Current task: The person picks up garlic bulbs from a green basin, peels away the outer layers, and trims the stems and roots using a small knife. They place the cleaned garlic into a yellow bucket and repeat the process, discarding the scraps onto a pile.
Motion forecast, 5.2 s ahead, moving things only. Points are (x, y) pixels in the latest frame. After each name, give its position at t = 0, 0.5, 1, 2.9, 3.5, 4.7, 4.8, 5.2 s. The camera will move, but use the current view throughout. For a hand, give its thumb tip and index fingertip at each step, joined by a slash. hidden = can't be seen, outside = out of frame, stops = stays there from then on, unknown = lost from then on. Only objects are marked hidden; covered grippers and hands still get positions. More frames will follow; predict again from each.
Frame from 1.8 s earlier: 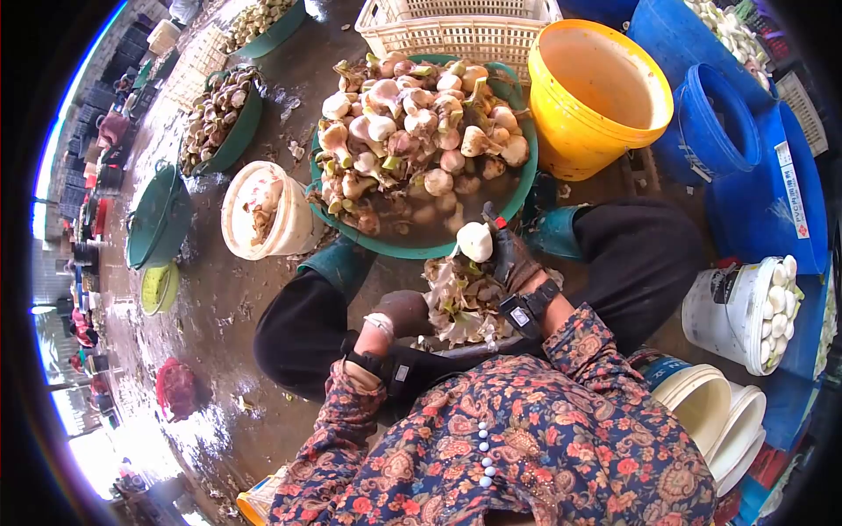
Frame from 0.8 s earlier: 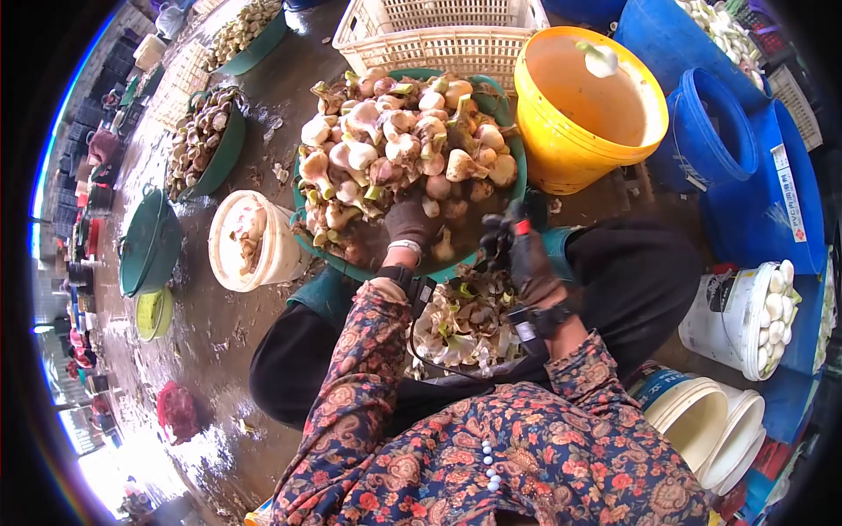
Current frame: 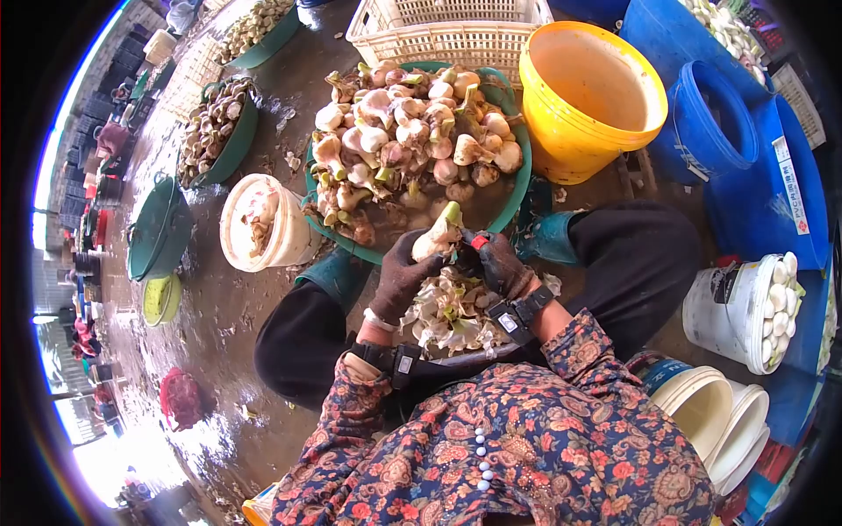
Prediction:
small red-banded knife: (478, 242) (473, 242) (471, 266) (471, 261) (482, 240) (474, 246) (474, 248) (468, 252)
garlic bulb: (435, 238) (459, 260) (448, 273) (438, 261) (448, 248) stops
left hand: (448, 260)/(436, 236) (446, 273)/(447, 246) (422, 254)/(426, 262) (423, 261)/(427, 253) (438, 258)/(423, 234) (445, 284)/(430, 279) (440, 274)/(430, 261) (447, 296)/(444, 290)
right hand: (466, 232)/(458, 246) (461, 236)/(443, 247) (448, 266)/(439, 258) (447, 266)/(436, 244) (468, 236)/(444, 243) (453, 241)/(447, 232) stops

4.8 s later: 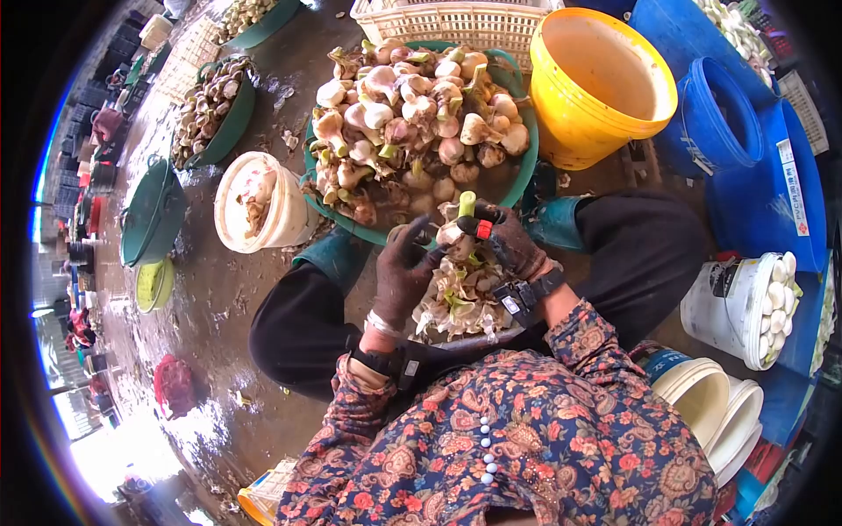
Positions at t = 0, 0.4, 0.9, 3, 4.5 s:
small red-banded knife: (483, 229) (476, 233) (481, 231) (486, 223) (550, 166)
left hand: (448, 255)/(438, 241) (454, 277)/(450, 271) (448, 253)/(447, 231) (410, 251)/(397, 222) (443, 213)/(424, 203)
right hand: (461, 224)/(456, 217) (459, 226)/(455, 219) (460, 227)/(456, 221) (470, 234)/(466, 229) (534, 143)/(524, 162)

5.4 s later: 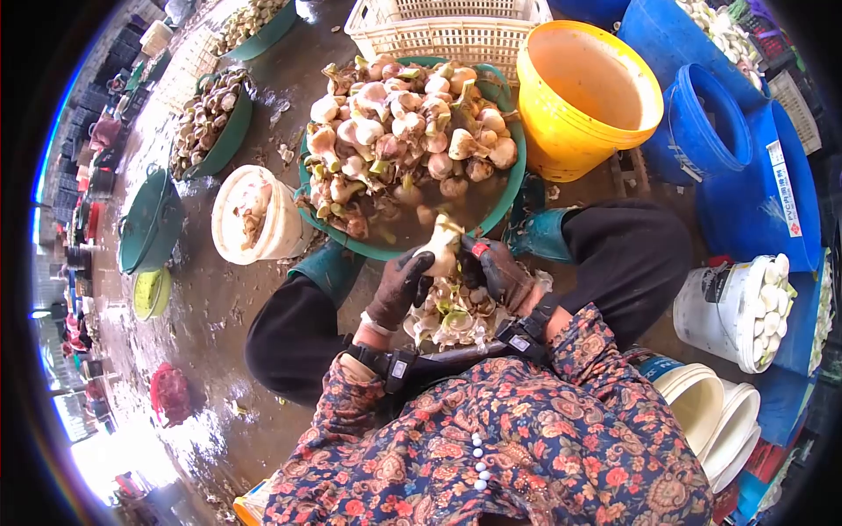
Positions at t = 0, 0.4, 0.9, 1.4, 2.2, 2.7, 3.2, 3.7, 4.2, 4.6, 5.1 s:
small red-banded knife: (479, 247) (468, 252) (475, 263) (491, 237) (502, 232) (552, 193) (466, 241) (472, 243) (461, 256) stops
garlic bulb: (441, 250) (451, 261) (436, 260) (440, 250) (475, 244) (594, 49) hidden hidden hidden hidden hidden
garlic bulb: hidden hidden hidden hidden hidden hidden (445, 244) (452, 250) (448, 268) (444, 254) (440, 257)
left hand: (438, 267)/(436, 248) (449, 273)/(442, 251) (423, 267)/(424, 251) (416, 279)/(416, 255) (341, 293)/(355, 286) (435, 230)/(418, 207) (453, 255)/(440, 233) (451, 264)/(433, 242) (441, 267)/(439, 257) (433, 257)/(432, 255) (411, 247)/(411, 245)
right hand: (464, 238)/(455, 252) (455, 243)/(445, 255) (453, 262)/(444, 235) (479, 240)/(457, 243) (488, 226)/(475, 230) (545, 171)/(503, 187) (453, 230)/(468, 243) (464, 224)/(444, 246) (441, 253)/(444, 271) (439, 256)/(434, 253) (444, 251)/(432, 250)

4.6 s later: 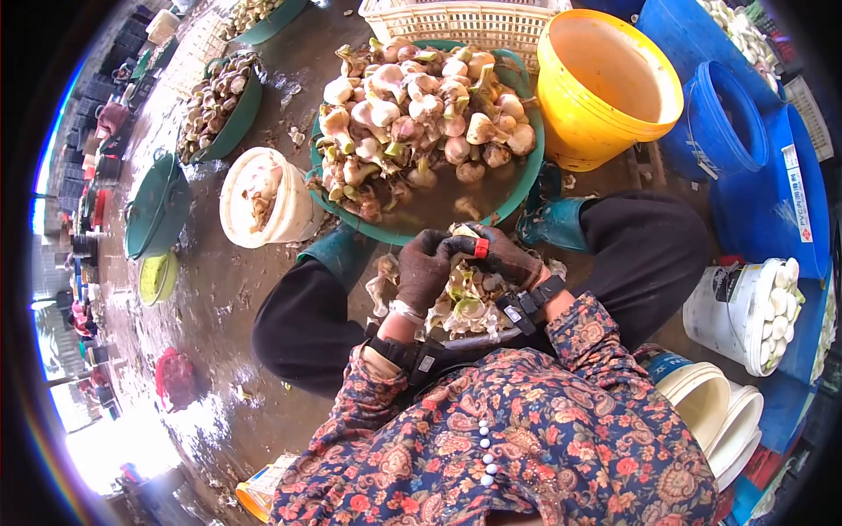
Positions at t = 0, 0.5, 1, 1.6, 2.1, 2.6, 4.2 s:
small red-banded knife: (480, 249) (485, 245) (488, 246) (482, 239) (473, 272) (482, 256) (504, 261)
garlic bulb: (462, 239) (457, 243) (454, 250) (454, 247) (447, 283) (453, 254) (471, 281)
left hand: (450, 242)/(448, 241) (428, 231)/(427, 229) (435, 245)/(441, 242) (451, 255)/(442, 243) (425, 244)/(426, 247) (442, 258)/(443, 282) (363, 219)/(374, 242)
right hand: (456, 241)/(451, 239) (463, 237)/(449, 235) (461, 239)/(446, 243) (465, 229)/(456, 251) (450, 278)/(451, 282) (459, 250)/(448, 257) (474, 274)/(456, 269)

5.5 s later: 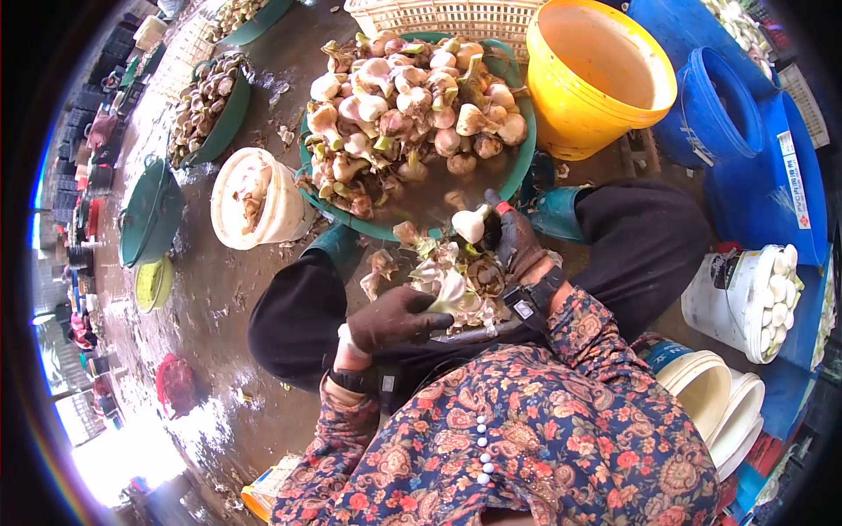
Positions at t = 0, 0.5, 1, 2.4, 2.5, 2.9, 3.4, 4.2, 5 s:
small red-banded knife: (501, 208) (493, 203) (490, 209) (452, 264) (469, 235) (494, 218) (568, 128) (464, 242) (468, 232)
garlic bulb: (455, 200) (459, 202) (463, 204) (430, 239) (439, 235) (469, 229) outside hidden hidden
garlic bulb: hidden hidden hidden hidden hidden hidden hidden (437, 241) (454, 249)
left hand: (441, 296)/(433, 309) (463, 207)/(452, 188) (469, 216)/(472, 195) (415, 237)/(424, 234) (414, 242)/(426, 241) (424, 311)/(411, 292) (379, 203)/(353, 184) (446, 257)/(434, 239) (445, 261)/(446, 239)
right hand: (491, 193)/(486, 211) (489, 192)/(491, 199) (474, 200)/(480, 212) (448, 254)/(434, 232) (456, 233)/(449, 224) (477, 208)/(470, 221) (535, 102)/(486, 107) (452, 232)/(456, 248) (453, 215)/(452, 252)

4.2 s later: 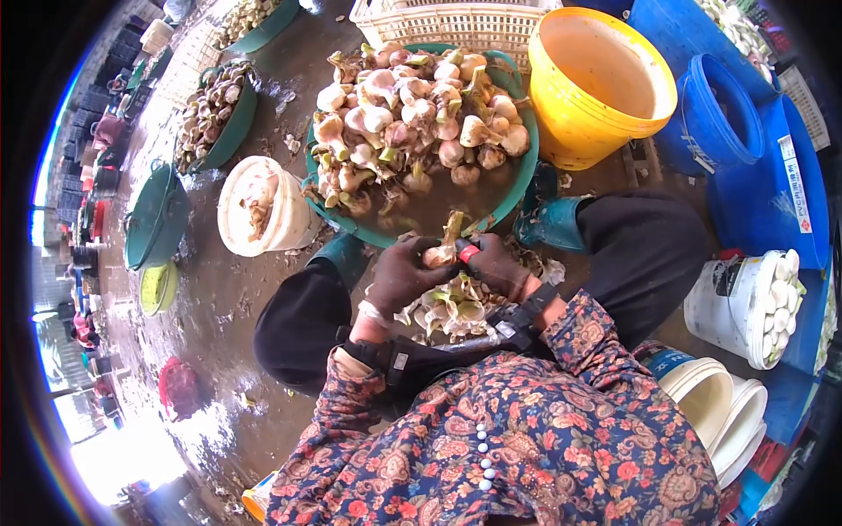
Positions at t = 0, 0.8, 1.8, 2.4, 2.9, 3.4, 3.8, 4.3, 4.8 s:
small red-banded knife: (467, 252) (471, 243) (465, 251) (475, 239) (485, 229) (477, 243) (577, 138) (478, 229) (486, 235)
garlic bulb: (441, 251) (457, 259) (450, 253) (463, 260) (468, 245) (460, 257) (462, 11) hidden hidden
left hand: (449, 267)/(438, 249) (448, 270)/(450, 249) (414, 250)/(422, 246) (454, 266)/(448, 251) (431, 259)/(432, 257) (431, 261)/(422, 259) (416, 223)/(385, 200) (471, 247)/(465, 227) (456, 245)/(447, 234)
right hand: (455, 242)/(460, 258) (456, 225)/(456, 262) (456, 244)/(451, 239) (463, 232)/(456, 240) (474, 224)/(456, 233) (470, 238)/(470, 245) (545, 112)/(507, 121) (467, 221)/(475, 226) (468, 221)/(463, 234)

